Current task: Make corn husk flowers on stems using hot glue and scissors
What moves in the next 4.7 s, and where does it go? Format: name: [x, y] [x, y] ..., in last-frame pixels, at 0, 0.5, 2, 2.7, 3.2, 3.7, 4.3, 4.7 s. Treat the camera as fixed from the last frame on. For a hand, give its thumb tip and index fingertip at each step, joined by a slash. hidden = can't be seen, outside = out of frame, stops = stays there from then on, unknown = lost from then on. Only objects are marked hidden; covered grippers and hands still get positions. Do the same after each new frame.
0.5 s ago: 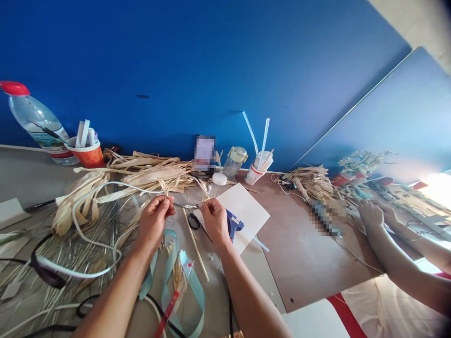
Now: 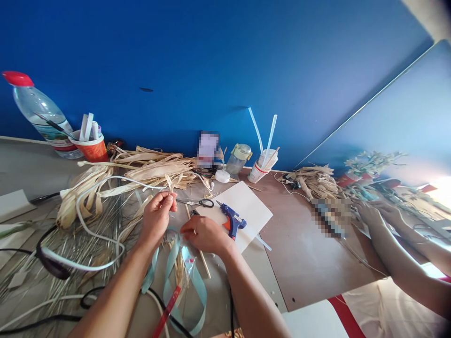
small corn husk strip: [170, 186] [170, 186] [193, 204] [191, 202] [196, 202] [196, 202] [175, 195] [185, 200]
left hand: [175, 195]/[177, 196] [174, 195]/[176, 196] [193, 205]/[192, 205] [190, 207]/[190, 207] [195, 206]/[194, 209] [195, 207]/[193, 213] [190, 202]/[187, 207] [193, 204]/[191, 209]
right hand: [186, 234]/[180, 236] [174, 245]/[170, 238] [199, 205]/[202, 204] [191, 212]/[196, 203] [196, 205]/[203, 209] [198, 203]/[203, 208] [222, 191]/[222, 200] [195, 203]/[198, 199]

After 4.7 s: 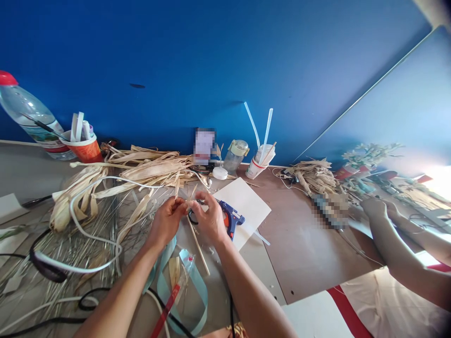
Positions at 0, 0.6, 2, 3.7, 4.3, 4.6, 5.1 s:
small corn husk strip: [181, 199] [192, 203] [180, 198] [191, 210] [186, 209] [184, 209] [182, 202]
left hand: [190, 203]/[188, 208] [195, 206]/[193, 211] [183, 198]/[180, 202] [194, 210]/[193, 217] [192, 209]/[190, 212] [191, 209]/[188, 212] [179, 198]/[175, 204]
right hand: [192, 202]/[195, 197] [200, 197]/[201, 203] [190, 205]/[194, 206] unknown

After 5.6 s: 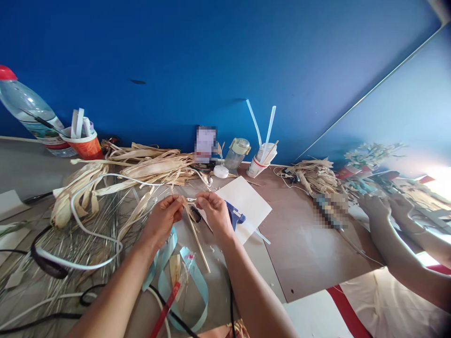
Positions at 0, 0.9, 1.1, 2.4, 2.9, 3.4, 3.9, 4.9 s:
left hand: [187, 197]/[185, 203] [193, 209]/[193, 214] [192, 209]/[189, 214] [188, 199]/[181, 199] [195, 202]/[191, 207] [191, 200]/[196, 202] [194, 203]/[193, 200] [192, 202]/[192, 205]
right hand: [199, 198]/[195, 199] [196, 209]/[195, 213] [195, 210]/[195, 213] [194, 199]/[193, 199] [208, 192]/[208, 199] [208, 191]/[207, 196] stops

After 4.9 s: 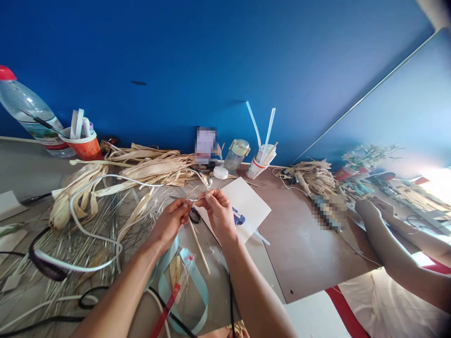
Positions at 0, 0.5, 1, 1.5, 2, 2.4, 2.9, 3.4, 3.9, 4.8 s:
right hand: [207, 194]/[209, 197] [206, 197]/[208, 200] [196, 200]/[195, 204] [202, 197]/[202, 202] [205, 196]/[205, 201] [204, 197]/[202, 202] [205, 198]/[203, 204] [202, 199]/[202, 206] [200, 200]/[200, 206] [198, 199]/[199, 207]

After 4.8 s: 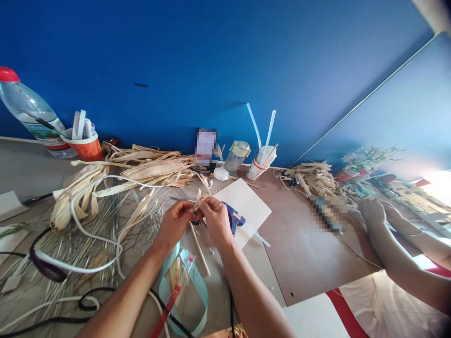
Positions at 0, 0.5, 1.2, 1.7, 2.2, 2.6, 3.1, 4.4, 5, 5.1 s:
small corn husk strip: [197, 202] [194, 201] [192, 201] [190, 201] [191, 201] [183, 199] [174, 194] [172, 194] [163, 189] [164, 190]
blue hot glue gun: [234, 218] [234, 218] [234, 218] [234, 218] [234, 218] [234, 218] [234, 218] [223, 189] [200, 210] [200, 210]
left hand: [197, 208]/[197, 209] [200, 208]/[198, 212] [195, 204]/[195, 206] [193, 204]/[191, 207] [193, 204]/[189, 206] [185, 199]/[181, 200] [180, 199]/[176, 200] [175, 196]/[173, 199] [172, 193]/[169, 196] [172, 193]/[169, 197]
right hand: [199, 200]/[199, 208] [197, 203]/[197, 210] [195, 203]/[197, 207] [195, 204]/[195, 209] [193, 206]/[193, 211] [201, 199]/[200, 204] [235, 227]/[244, 245] [216, 198]/[210, 191] [192, 219]/[193, 220] [191, 220]/[193, 221]

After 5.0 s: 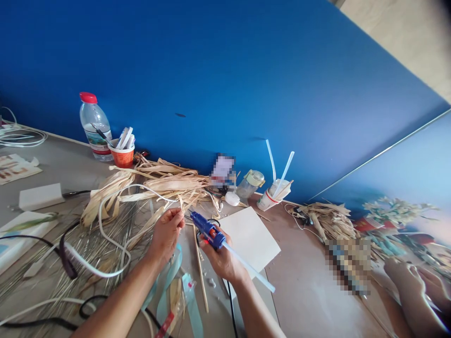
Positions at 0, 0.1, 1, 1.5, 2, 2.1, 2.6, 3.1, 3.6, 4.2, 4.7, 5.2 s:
blue hot glue gun: [210, 232] [210, 232] [207, 232] [206, 234] [207, 232] [207, 232] [207, 232] [209, 232] [210, 231] [210, 230] [226, 222] [244, 240]
right hand: [202, 241]/[203, 241] [201, 241]/[202, 243] [200, 241]/[203, 242] [199, 242]/[203, 243] [200, 240]/[203, 242] [201, 239]/[204, 242] [201, 239]/[203, 244] [202, 238]/[204, 241] [203, 238]/[206, 242] [203, 239]/[205, 242] [218, 226]/[218, 234] [243, 231]/[242, 245]

